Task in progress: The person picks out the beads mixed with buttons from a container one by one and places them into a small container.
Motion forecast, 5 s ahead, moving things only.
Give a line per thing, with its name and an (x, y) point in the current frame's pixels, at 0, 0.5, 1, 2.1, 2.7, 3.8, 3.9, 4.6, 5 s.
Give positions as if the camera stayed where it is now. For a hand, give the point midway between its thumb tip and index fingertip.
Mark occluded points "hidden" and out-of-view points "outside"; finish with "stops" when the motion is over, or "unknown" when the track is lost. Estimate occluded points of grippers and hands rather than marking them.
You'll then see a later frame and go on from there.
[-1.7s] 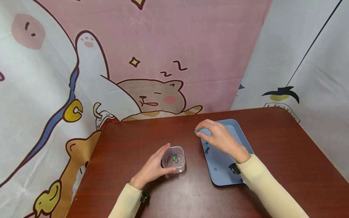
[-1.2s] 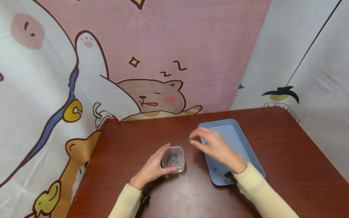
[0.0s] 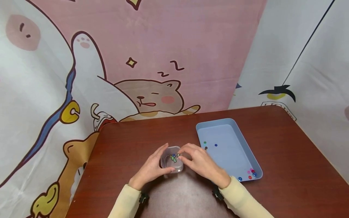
right hand: (182, 157) (182, 159) (182, 158) (201, 144) (208, 138) (210, 146) (209, 148) (208, 151) (208, 151)

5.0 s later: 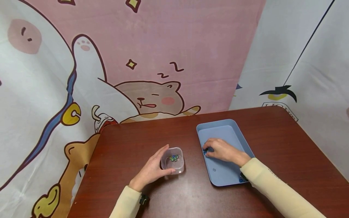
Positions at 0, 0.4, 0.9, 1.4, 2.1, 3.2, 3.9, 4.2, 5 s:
blue glass bead: (205, 153) (205, 152) (206, 149) (205, 142) (200, 143) (182, 154) (178, 156) stops
right hand: (209, 153) (209, 153) (209, 150) (210, 143) (203, 145) (186, 156) (182, 158) stops

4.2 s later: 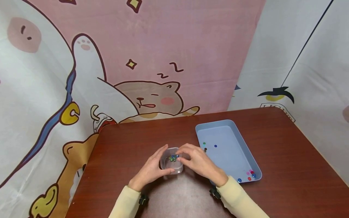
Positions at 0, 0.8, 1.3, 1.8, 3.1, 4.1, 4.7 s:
left hand: (175, 158) (175, 158) (175, 158) (175, 158) (213, 161) (236, 167) (241, 175)
right hand: (180, 158) (180, 159) (187, 154) (217, 146) (246, 151) (246, 145) unknown

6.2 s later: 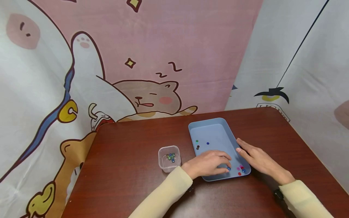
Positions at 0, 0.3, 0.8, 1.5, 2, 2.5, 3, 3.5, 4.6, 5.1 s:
blue glass bead: (228, 168) (222, 164) (199, 155) (176, 153) (173, 159) (173, 159) (173, 160) hidden hidden hidden
left hand: (234, 171) (226, 166) (203, 156) (181, 154) (177, 160) (176, 160) (176, 160) (189, 158) (237, 167) (246, 171)

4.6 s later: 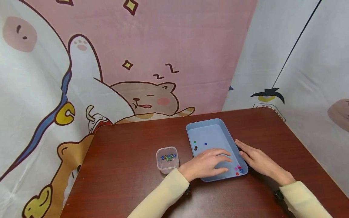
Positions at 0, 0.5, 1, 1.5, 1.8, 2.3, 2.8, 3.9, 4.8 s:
blue glass bead: (241, 171) (241, 171) (241, 171) hidden hidden hidden (238, 171) (217, 161) hidden
left hand: (234, 167) (244, 171) (246, 172) (247, 173) (245, 174) (244, 175) (243, 174) (222, 164) unknown

